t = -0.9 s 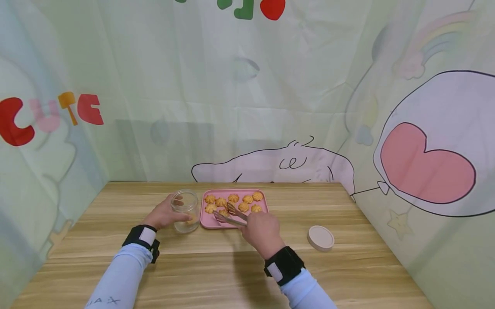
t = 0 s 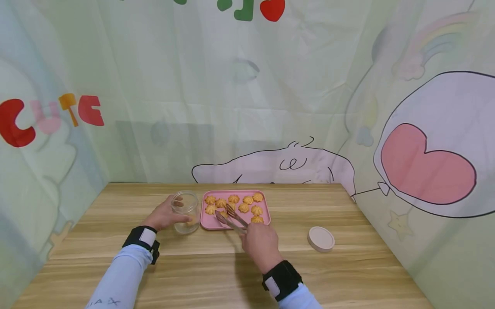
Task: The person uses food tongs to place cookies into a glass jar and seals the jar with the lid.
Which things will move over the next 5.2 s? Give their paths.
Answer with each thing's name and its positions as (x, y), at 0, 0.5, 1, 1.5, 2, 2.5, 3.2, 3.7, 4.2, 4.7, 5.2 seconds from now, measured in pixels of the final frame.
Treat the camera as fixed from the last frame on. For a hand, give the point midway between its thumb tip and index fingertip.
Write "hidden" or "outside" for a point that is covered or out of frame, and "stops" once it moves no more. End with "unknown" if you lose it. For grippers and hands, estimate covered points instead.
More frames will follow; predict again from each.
metal food tongs: (236, 221) (238, 220) (240, 211) (234, 201) (218, 194) (206, 199) (209, 199) (222, 196) (244, 200) (258, 209) (268, 218)
yellow swirl cookie: (224, 214) (225, 213) (224, 203) (218, 192) (201, 185) (188, 191) (187, 226) stops
right hand: (252, 237) (254, 233) (254, 225) (249, 216) (236, 210) (225, 213) (227, 212) (239, 211) (259, 214) (273, 223) (283, 233)

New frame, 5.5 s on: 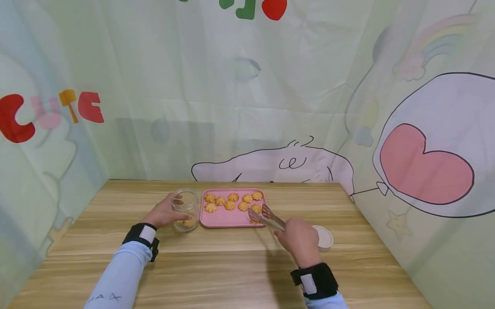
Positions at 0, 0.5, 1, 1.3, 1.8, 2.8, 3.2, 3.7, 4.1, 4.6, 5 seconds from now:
metal food tongs: (271, 220) (270, 221) (265, 222) (263, 222) (260, 220) (254, 208) (243, 199) (221, 192) (207, 192) stops
yellow swirl cookie: (256, 219) (256, 219) (254, 216) (253, 216) (249, 213) (240, 200) (227, 190) (203, 184) (190, 185) (187, 189) (189, 221)
right hand: (286, 235) (285, 238) (280, 238) (278, 237) (276, 236) (269, 223) (259, 213) (237, 206) (225, 206) (223, 211) (223, 210)

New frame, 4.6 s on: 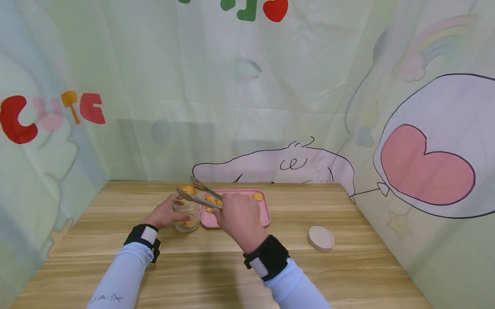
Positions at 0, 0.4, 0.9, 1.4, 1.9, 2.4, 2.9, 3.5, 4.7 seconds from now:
metal food tongs: (206, 197) (206, 196) (215, 192) (234, 189) (251, 190) (266, 201) (267, 208) (267, 212) (266, 214)
yellow swirl cookie: (189, 190) (190, 222) stops
right hand: (225, 211) (225, 211) (232, 206) (249, 204) (265, 207) (280, 215) (281, 221) (281, 226) (280, 230)

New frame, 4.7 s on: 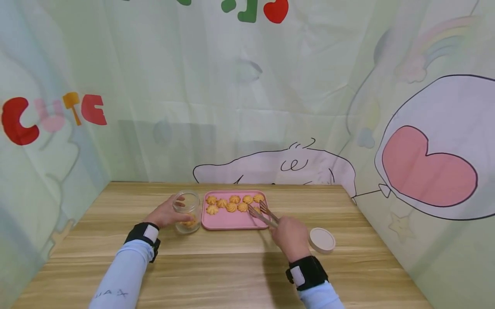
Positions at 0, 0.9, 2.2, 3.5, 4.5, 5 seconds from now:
metal food tongs: (266, 215) (268, 211) (232, 195) (209, 197) (225, 193) (235, 196)
yellow swirl cookie: (257, 209) (256, 203) (215, 187) (191, 223) stops
right hand: (280, 231) (281, 226) (247, 211) (226, 209) (241, 209) (250, 210)

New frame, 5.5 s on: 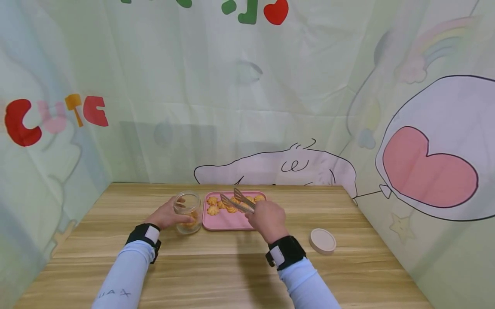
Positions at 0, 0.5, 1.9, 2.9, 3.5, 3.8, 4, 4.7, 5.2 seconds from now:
metal food tongs: (242, 203) (243, 209) (242, 215) (245, 213) (246, 210) (246, 204) (242, 199) (216, 194) (208, 196)
yellow swirl cookie: (232, 209) (232, 209) (232, 210) (235, 208) (234, 204) (232, 197) (226, 191) (197, 185) (186, 216)
right hand: (257, 218) (258, 223) (256, 229) (260, 227) (261, 224) (260, 218) (256, 213) (233, 208) (226, 208)

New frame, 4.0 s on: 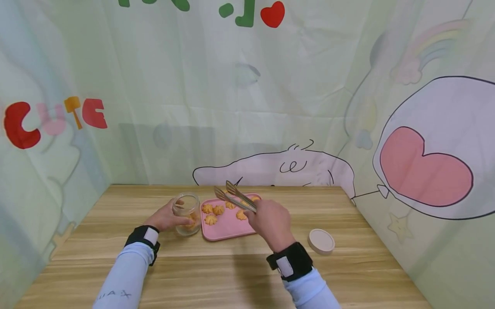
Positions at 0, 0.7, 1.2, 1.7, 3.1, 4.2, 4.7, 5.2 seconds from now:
metal food tongs: (241, 200) (215, 195) (206, 197) (217, 194) (255, 217) stops
yellow swirl cookie: (225, 192) (196, 186) (185, 217) (185, 217) hidden hidden hidden hidden
right hand: (255, 213) (231, 209) (225, 209) (233, 207) (270, 230) (267, 236) stops

